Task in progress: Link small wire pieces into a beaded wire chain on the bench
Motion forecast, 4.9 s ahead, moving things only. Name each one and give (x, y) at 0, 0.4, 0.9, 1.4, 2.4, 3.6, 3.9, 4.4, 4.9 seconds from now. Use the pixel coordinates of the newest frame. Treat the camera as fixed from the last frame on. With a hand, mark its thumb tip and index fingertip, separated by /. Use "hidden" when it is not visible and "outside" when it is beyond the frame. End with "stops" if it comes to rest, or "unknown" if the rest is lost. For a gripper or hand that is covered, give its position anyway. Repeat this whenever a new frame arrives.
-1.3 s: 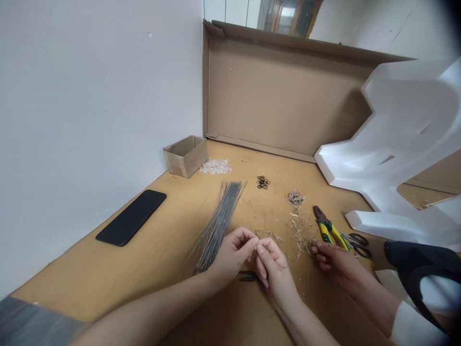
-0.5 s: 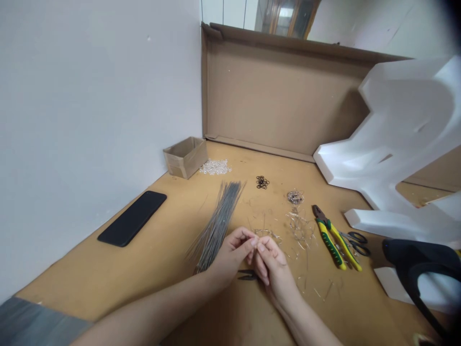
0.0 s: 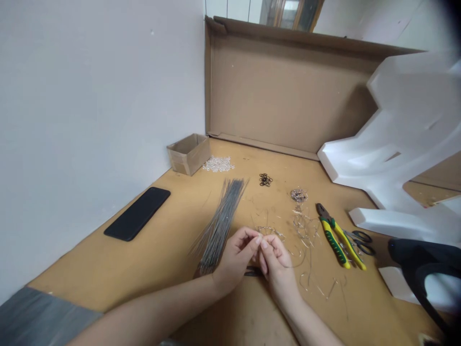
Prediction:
left hand: (261, 239)/(259, 242) (248, 220)/(247, 224) (244, 215)/(243, 217) (254, 225)/(256, 228) (261, 242)/(268, 253) (263, 248)/(272, 259) (264, 247)/(268, 264) (257, 236)/(265, 245) (247, 221)/(255, 228)
right hand: (263, 239)/(261, 252) (273, 231)/(265, 231) (275, 233)/(266, 234) (274, 234)/(265, 236) (263, 242)/(259, 238) (265, 247)/(262, 245) (266, 246)/(263, 244) (270, 244)/(275, 228) (258, 247)/(256, 241)

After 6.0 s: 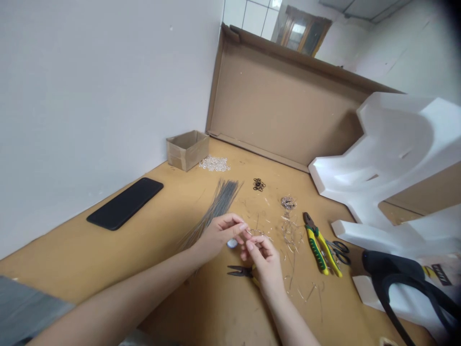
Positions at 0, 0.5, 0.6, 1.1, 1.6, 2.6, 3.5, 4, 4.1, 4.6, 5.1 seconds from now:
thin beaded wire piece: (249, 235) (253, 238) (252, 237) (249, 238) (251, 240) (252, 237) (254, 239) (254, 240) (254, 240) (253, 239) (262, 234)
left hand: (247, 225)/(245, 229) (250, 238)/(249, 242) (249, 236)/(248, 237) (249, 233)/(246, 236) (250, 238)/(246, 240) (251, 234)/(248, 236) (251, 237)/(249, 241) (253, 239)/(250, 239) (253, 240)/(249, 240) (252, 237)/(249, 238) (231, 238)/(229, 244)
right hand: (249, 243)/(248, 245) (253, 242)/(250, 244) (252, 241)/(249, 245) (252, 241)/(249, 244) (252, 243)/(249, 246) (257, 240)/(254, 248) (256, 241)/(254, 250) (256, 240)/(255, 250) (256, 241)/(254, 250) (255, 240)/(253, 247) (266, 234)/(264, 240)

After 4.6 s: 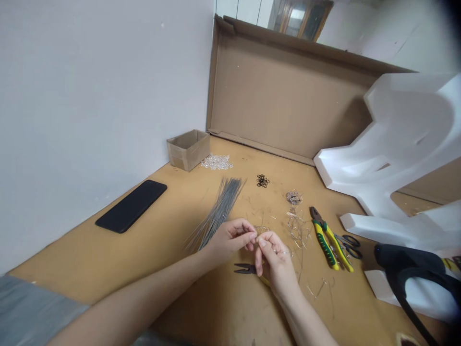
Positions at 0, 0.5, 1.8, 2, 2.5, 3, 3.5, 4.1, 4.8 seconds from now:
thin beaded wire piece: (258, 237) (267, 232) (263, 233) (263, 232) (257, 236) (259, 235) (253, 238) stops
left hand: (257, 236)/(254, 236) (237, 236)/(235, 243) (250, 226)/(251, 230) (247, 228)/(254, 227) (239, 211)/(261, 218) (238, 211)/(256, 211) (243, 216)/(263, 217) (244, 217)/(264, 220) (245, 221)/(265, 221)
right hand: (260, 238)/(259, 245) (271, 232)/(269, 237) (266, 232)/(264, 237) (267, 233)/(265, 238) (259, 236)/(258, 244) (263, 236)/(262, 242) (256, 237)/(256, 247) stops

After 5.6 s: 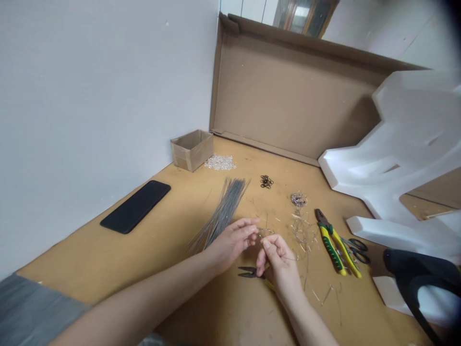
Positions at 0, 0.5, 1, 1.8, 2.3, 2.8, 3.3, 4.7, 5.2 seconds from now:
left hand: (255, 227)/(261, 224) (263, 238)/(260, 240) (263, 235)/(258, 240) (258, 232)/(265, 235) (258, 238)/(266, 242) (264, 241)/(271, 242) (265, 244)/(260, 245) (247, 220)/(242, 224) (253, 225)/(248, 229)
right hand: (264, 241)/(263, 246) (265, 240)/(263, 252) (265, 241)/(261, 251) (265, 241)/(259, 252) (268, 244)/(260, 252) (267, 243)/(261, 253) (266, 245)/(260, 257) (277, 238)/(271, 230) (269, 243)/(261, 238)

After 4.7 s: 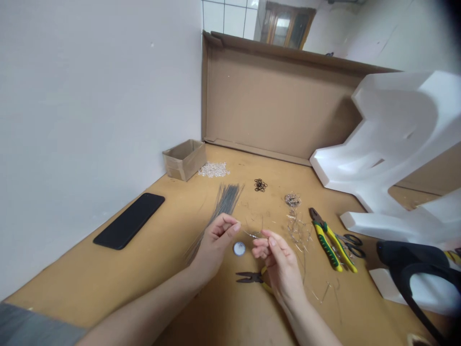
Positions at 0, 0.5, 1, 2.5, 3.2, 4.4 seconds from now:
thin beaded wire piece: (252, 235) (252, 241) (248, 236) (257, 238) (245, 222) (260, 233)
left hand: (239, 224)/(235, 229) (244, 228)/(241, 233) (238, 221)/(234, 225) (255, 238)/(252, 241) (242, 223)/(240, 227) (244, 223)/(250, 232)
right hand: (269, 239)/(263, 232) (262, 245)/(254, 241) (256, 250)/(253, 265) (263, 247)/(255, 242) (291, 232)/(289, 232) (268, 236)/(264, 231)

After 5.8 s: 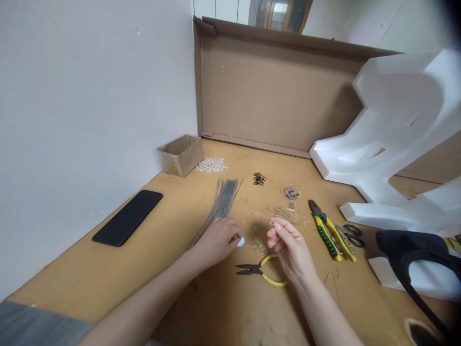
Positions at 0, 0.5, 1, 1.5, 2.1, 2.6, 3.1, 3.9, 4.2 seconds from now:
thin beaded wire piece: (271, 222) (273, 222) (270, 227) (274, 229) (257, 229) (264, 228) (256, 235) (255, 231) (254, 231)
left hand: (242, 238)/(242, 244) (242, 240)/(240, 244) (238, 240)/(240, 243) (238, 241)/(240, 245) (248, 232)/(247, 237) (239, 238)/(241, 244) (252, 238)/(254, 235) (249, 228)/(246, 234) (247, 227)/(245, 236)
right hand: (276, 225)/(272, 220) (277, 225)/(273, 221) (274, 229)/(267, 221) (277, 227)/(273, 217) (267, 230)/(268, 223) (265, 230)/(265, 223) (260, 233)/(259, 227) (258, 236)/(251, 238) (256, 235)/(250, 238)

